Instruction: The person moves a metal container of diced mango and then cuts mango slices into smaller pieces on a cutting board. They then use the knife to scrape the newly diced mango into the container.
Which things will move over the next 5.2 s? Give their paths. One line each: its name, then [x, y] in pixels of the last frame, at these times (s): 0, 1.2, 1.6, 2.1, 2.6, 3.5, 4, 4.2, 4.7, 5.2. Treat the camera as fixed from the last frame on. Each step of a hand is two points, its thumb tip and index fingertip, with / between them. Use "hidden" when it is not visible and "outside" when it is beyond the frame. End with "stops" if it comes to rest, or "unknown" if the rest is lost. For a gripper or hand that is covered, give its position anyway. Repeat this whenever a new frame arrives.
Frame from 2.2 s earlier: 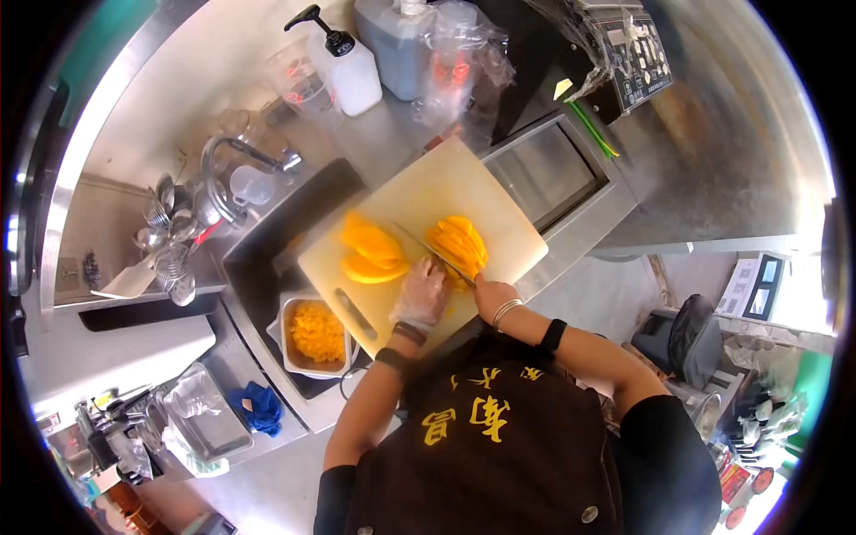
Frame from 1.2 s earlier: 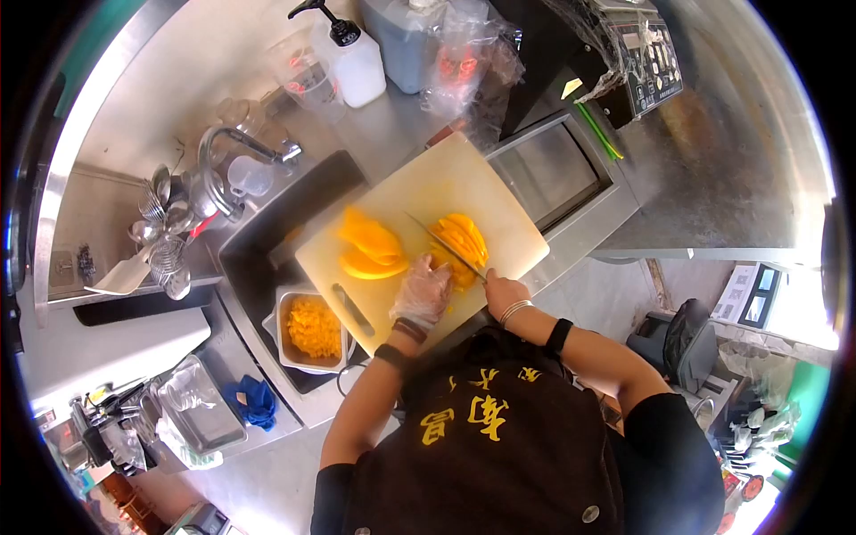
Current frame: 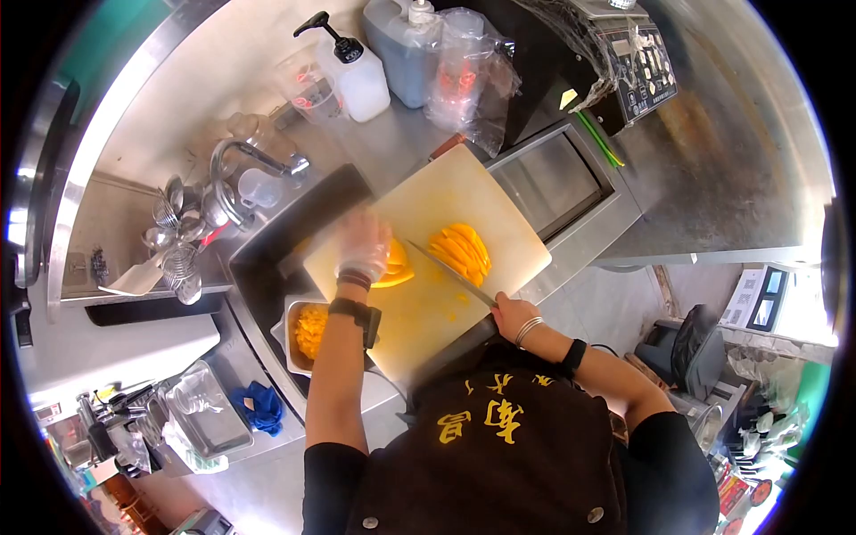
kitchen knife: [457, 277] [451, 274] [451, 277] [456, 271] [458, 274] [461, 277] [455, 272] [456, 273] [476, 257] [472, 261]
mango slices: [391, 261] [429, 292] [432, 287] [440, 283] [443, 284] [446, 280] [436, 283] [428, 274] [430, 268] [438, 283]
left hand: [384, 225]/[376, 217] [404, 275]/[402, 267] [442, 294]/[433, 297] [436, 283]/[422, 276] [437, 278]/[426, 254] [440, 282]/[435, 279] [425, 289]/[417, 287] [463, 291]/[454, 280] [465, 283]/[459, 276] [418, 284]/[420, 277]

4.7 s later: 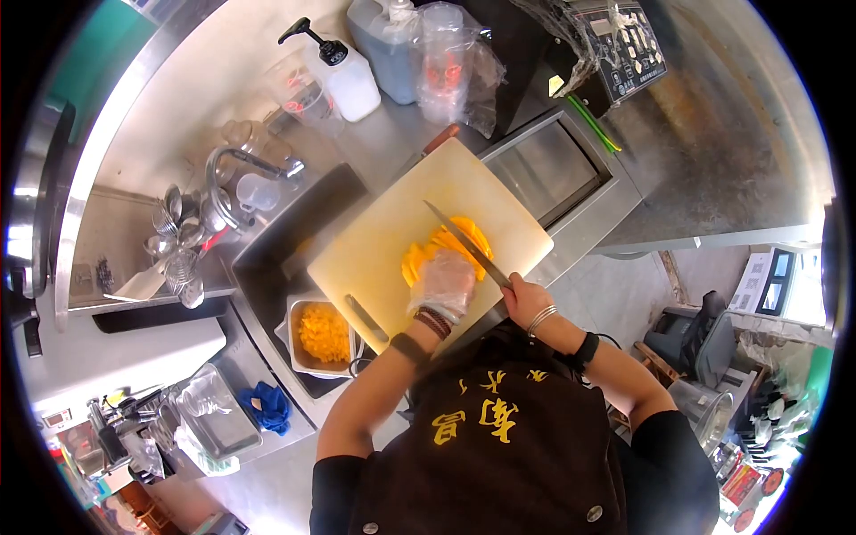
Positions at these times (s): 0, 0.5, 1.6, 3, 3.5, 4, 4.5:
kitchen knife: [472, 249] [468, 253] [455, 273] [451, 270] [453, 271] [450, 263] [444, 266]
mango slices: [425, 262] [433, 276] stops
left hand: [461, 275]/[455, 269] [412, 278]/[415, 271] [437, 288]/[423, 281] [434, 282]/[420, 271] [437, 284]/[421, 271] [435, 282]/[434, 276] [438, 286]/[422, 276]
right hand: [504, 287]/[513, 282] [503, 290]/[511, 285] [488, 302]/[496, 296] [484, 300]/[493, 295] [486, 302]/[495, 296] [484, 297]/[493, 292] [476, 296]/[485, 291]

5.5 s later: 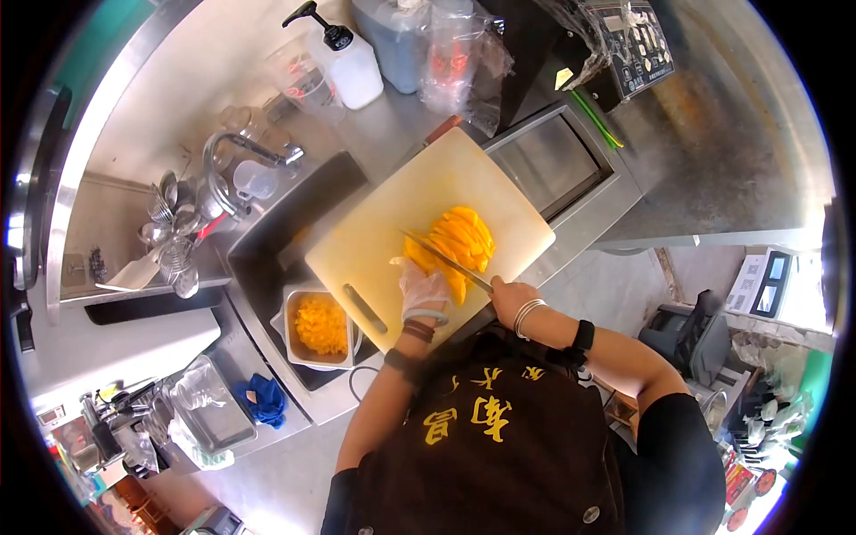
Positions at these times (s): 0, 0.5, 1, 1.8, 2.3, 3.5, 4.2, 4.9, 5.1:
kitchen knife: [453, 265] [447, 261] [452, 267] [449, 260] [445, 266] [436, 260] [448, 237] [437, 267] [439, 266]
left hand: [437, 266]/[427, 261] [438, 271]/[411, 256] [439, 265]/[433, 259] [442, 270]/[429, 264] [438, 266]/[421, 255] [428, 257]/[425, 258] [473, 308]/[469, 306] [416, 266]/[413, 263] [418, 265]/[414, 268]
right hand: [490, 292]/[499, 288] [479, 292]/[488, 286] [486, 293]/[496, 287] [484, 289]/[493, 284] [477, 293]/[487, 288] [469, 288]/[478, 284] [479, 272]/[487, 265] [473, 297]/[482, 291] [472, 297]/[481, 292]

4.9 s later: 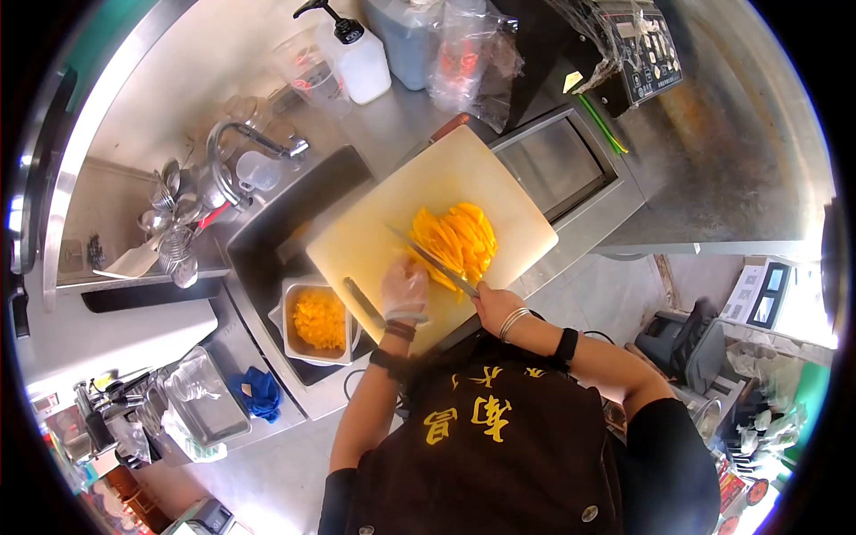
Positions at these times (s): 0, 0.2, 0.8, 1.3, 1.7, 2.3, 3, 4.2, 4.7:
kitchen knife: [439, 265] [441, 264] [431, 255] [429, 259] [435, 263] [426, 255] [436, 256] [427, 261] [455, 235]
left hand: [418, 263]/[415, 261] [420, 262]/[416, 265] [422, 261]/[417, 268] [424, 262]/[420, 272] [424, 262]/[424, 269] [425, 267]/[422, 269] [426, 271]/[425, 267] [420, 272]/[421, 270] [428, 244]/[421, 242]
right hand: [474, 296]/[483, 290] [473, 296]/[482, 292] [466, 288]/[473, 284] [460, 293]/[466, 287] [468, 295]/[478, 289] [457, 289]/[466, 282] [469, 291]/[477, 286] [460, 291]/[468, 284] [482, 276]/[495, 269]

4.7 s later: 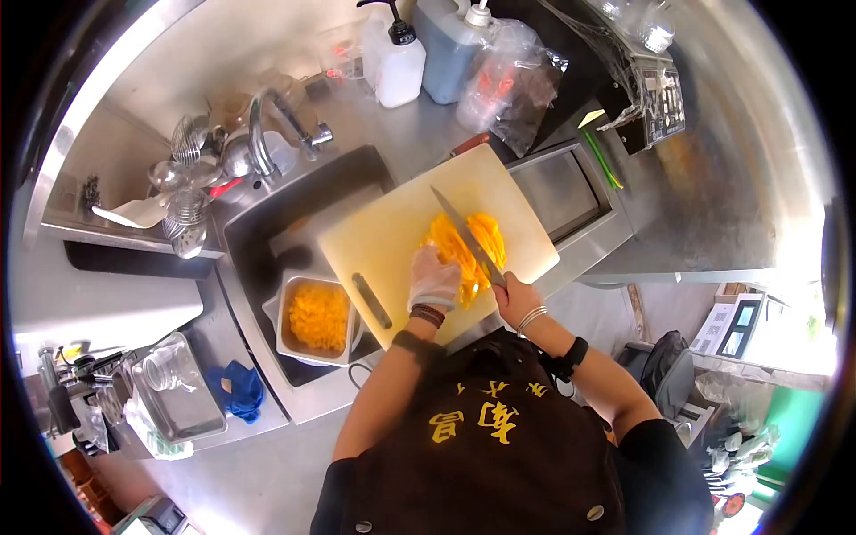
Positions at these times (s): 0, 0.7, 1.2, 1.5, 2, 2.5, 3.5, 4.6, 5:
kitchen knife: [472, 243] [456, 262] [448, 269] [444, 277] [439, 279] [434, 272] [463, 211] [453, 226] [465, 227]
left hand: [449, 249]/[440, 246] [440, 271]/[428, 270] [440, 281]/[438, 278] [432, 278]/[429, 274] [433, 277]/[431, 271] [433, 276]/[430, 272] [488, 250]/[428, 255] [493, 232]/[430, 247] [492, 231]/[430, 250]
right hand: [495, 284]/[506, 279] [485, 296]/[494, 291] [478, 303]/[486, 300] [474, 310]/[482, 307] [471, 312]/[480, 310] [460, 306]/[469, 299] [502, 200]/[502, 196] [492, 210]/[488, 206] [507, 209]/[507, 205]

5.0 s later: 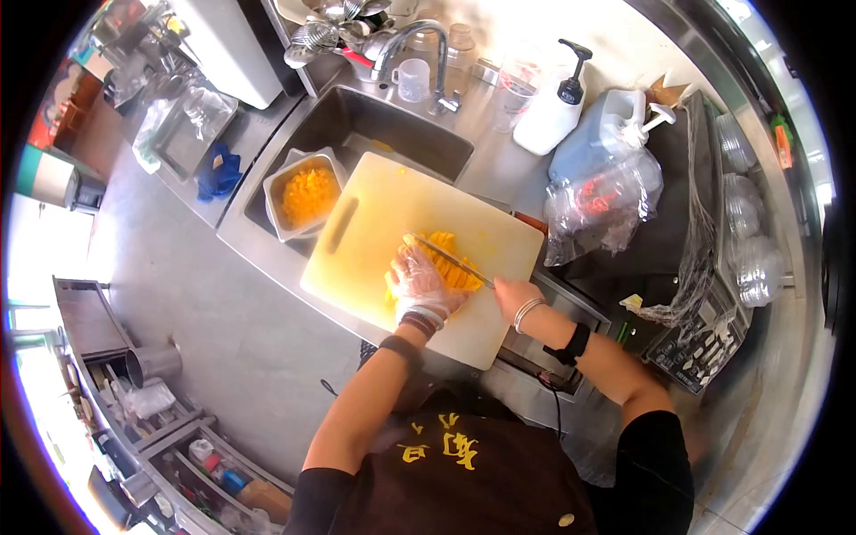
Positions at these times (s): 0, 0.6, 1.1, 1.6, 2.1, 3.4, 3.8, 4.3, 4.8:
kitchen knife: [456, 262] [457, 264] [451, 260] [445, 266] [451, 276] [446, 287] [437, 280] [439, 292] [436, 294]
mango slices: [436, 269] [436, 271] [436, 274] [436, 274] [437, 275] [436, 281] stops
left hand: [465, 283]/[411, 239] [463, 289]/[414, 246] [459, 292]/[408, 247] [457, 297]/[413, 252] [456, 299]/[425, 262] [441, 306]/[418, 273] [439, 309]/[412, 271] [435, 312]/[404, 272] [403, 298]/[392, 284]
right hand: [498, 288]/[502, 285] [494, 291]/[502, 287] [485, 290]/[494, 287] [482, 294]/[485, 291] [482, 301]/[490, 298] [479, 315]/[487, 309] [471, 308]/[478, 303] [466, 315]/[476, 313] [474, 320]/[482, 315]

